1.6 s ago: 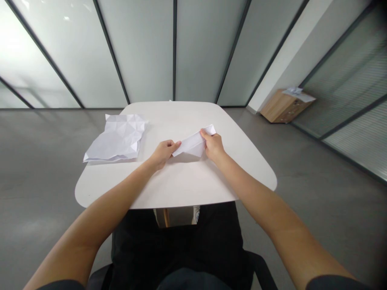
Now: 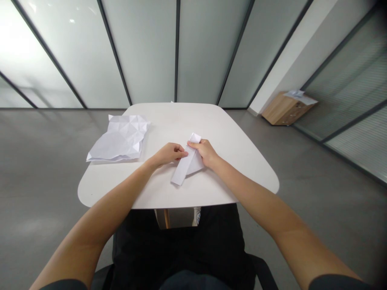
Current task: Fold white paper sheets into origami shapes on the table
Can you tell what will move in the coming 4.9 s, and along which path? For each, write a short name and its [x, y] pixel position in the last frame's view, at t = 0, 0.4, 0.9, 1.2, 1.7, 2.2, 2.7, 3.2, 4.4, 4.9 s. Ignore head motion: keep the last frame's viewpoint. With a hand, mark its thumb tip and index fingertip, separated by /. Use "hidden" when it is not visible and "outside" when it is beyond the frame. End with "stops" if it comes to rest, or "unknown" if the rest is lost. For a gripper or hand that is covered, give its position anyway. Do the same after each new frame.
folded white origami paper: [189, 161] [191, 158] [197, 151] [198, 149] [194, 149] [185, 146] [182, 150] stops
left hand: [189, 154]/[183, 157] [188, 156]/[184, 158] [187, 159]/[183, 161] [185, 160]/[182, 159] [179, 157]/[175, 157] [168, 143]/[168, 141] [167, 146]/[174, 143] [179, 151]/[181, 151] [178, 153]/[173, 148] [176, 153]/[168, 150]
right hand: [187, 143]/[190, 144] [189, 141]/[192, 143] [198, 134]/[200, 136] [200, 133]/[203, 135] [202, 132]/[206, 133] [201, 137]/[203, 137] [198, 146]/[200, 145] [185, 150]/[179, 145] [189, 156]/[188, 147] [198, 153]/[194, 150]

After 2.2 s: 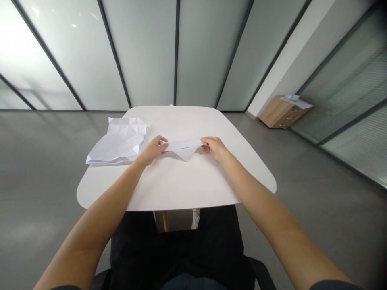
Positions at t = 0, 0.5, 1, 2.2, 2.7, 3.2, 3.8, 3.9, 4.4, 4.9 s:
left hand: [167, 145]/[167, 143] [166, 149]/[173, 145] [178, 153]/[180, 153] [177, 155]/[172, 150] [175, 155]/[167, 152] [175, 158]/[173, 148] [170, 156]/[170, 152] [169, 156]/[171, 153] [173, 152]/[174, 149] [169, 146]/[171, 146]
right hand: [200, 139]/[202, 140] [197, 148]/[199, 148] [184, 152]/[178, 147] [189, 158]/[187, 149] [197, 155]/[193, 152] [192, 152]/[190, 149] [196, 149]/[191, 147] [200, 148]/[192, 146] [193, 149]/[190, 146] [195, 147]/[194, 143]

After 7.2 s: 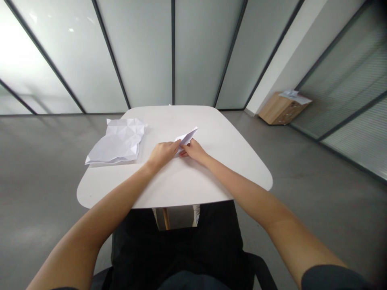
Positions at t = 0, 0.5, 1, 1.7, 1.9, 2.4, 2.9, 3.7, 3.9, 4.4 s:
left hand: [177, 147]/[179, 142] [178, 144]/[179, 135] [173, 139]/[175, 130] [174, 143]/[175, 132] [176, 140]/[174, 130] [184, 147]/[182, 138] [181, 144]/[181, 139] [178, 144]/[178, 139] [177, 142]/[175, 139] [176, 147]/[177, 140]
right hand: [179, 145]/[181, 143] [183, 144]/[182, 141] [188, 138]/[182, 134] [190, 141]/[184, 132] [186, 140]/[185, 131] [185, 144]/[193, 127] [183, 143]/[186, 132] [181, 146]/[181, 144] [182, 148]/[181, 145] [186, 145]/[184, 140]

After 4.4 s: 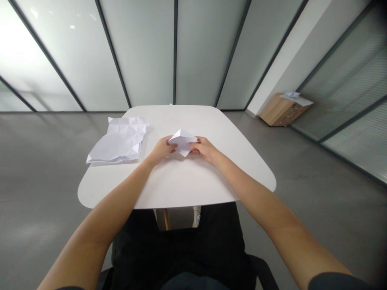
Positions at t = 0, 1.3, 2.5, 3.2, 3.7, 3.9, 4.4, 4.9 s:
folded white origami paper: [183, 142] [183, 153] [179, 151] [179, 150] [180, 151] stops
left hand: [178, 147]/[179, 140] [179, 154]/[183, 147] [171, 155]/[176, 155] [171, 154]/[176, 154] [180, 153]/[182, 151] [181, 155]/[183, 152] [181, 157]/[180, 153] [179, 161]/[179, 154]
right hand: [189, 145]/[187, 140] [191, 157]/[184, 156] [179, 156]/[183, 153] [178, 156]/[183, 152] [181, 152]/[183, 151] [185, 155]/[184, 153] [185, 155]/[184, 153] [186, 159]/[181, 157]

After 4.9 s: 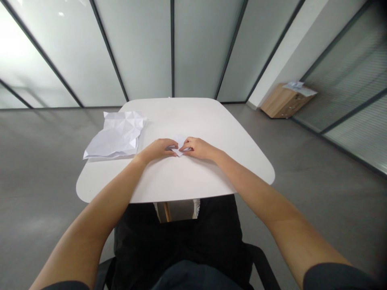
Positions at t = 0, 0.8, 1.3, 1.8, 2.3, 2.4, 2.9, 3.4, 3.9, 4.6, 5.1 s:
folded white origami paper: [180, 146] [179, 146] [179, 146] [179, 144] [183, 141] [183, 143] [181, 157] [181, 153] [182, 153] [179, 151] [180, 149]
left hand: [177, 155]/[177, 149] [175, 153]/[175, 151] [175, 151]/[174, 148] [174, 147]/[175, 145] [177, 137]/[177, 136] [177, 136]/[179, 137] [178, 145]/[179, 145] [178, 138]/[176, 148] [179, 136]/[176, 146] [176, 139]/[175, 142] [175, 139]/[179, 139]
right hand: [184, 154]/[179, 152] [183, 156]/[180, 150] [182, 151]/[180, 150] [185, 143]/[182, 146] [186, 134]/[186, 134] [188, 132]/[187, 132] [181, 144]/[182, 147] [183, 140]/[185, 143] [183, 137]/[185, 145] [182, 141]/[179, 139] [186, 136]/[186, 142]

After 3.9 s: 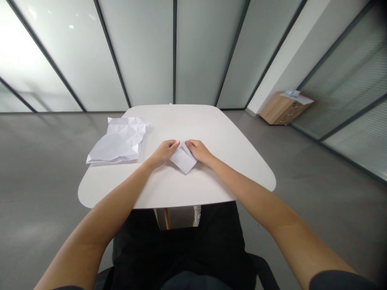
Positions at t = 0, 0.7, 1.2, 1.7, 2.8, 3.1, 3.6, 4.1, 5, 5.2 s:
left hand: [181, 142]/[178, 150] [178, 144]/[176, 147] [177, 144]/[181, 144] [176, 147]/[182, 147] [179, 141]/[180, 143] [182, 148]/[180, 150] [181, 146]/[179, 152] [181, 147]/[178, 151] [179, 150]/[180, 150] [178, 152]/[181, 153]
right hand: [185, 142]/[187, 150] [183, 146]/[181, 144] [188, 141]/[188, 147] [186, 142]/[184, 146] [184, 146]/[184, 144] [183, 146]/[184, 146] [184, 145]/[185, 150] [183, 145]/[185, 150] [184, 148]/[183, 147] [184, 149]/[182, 151]

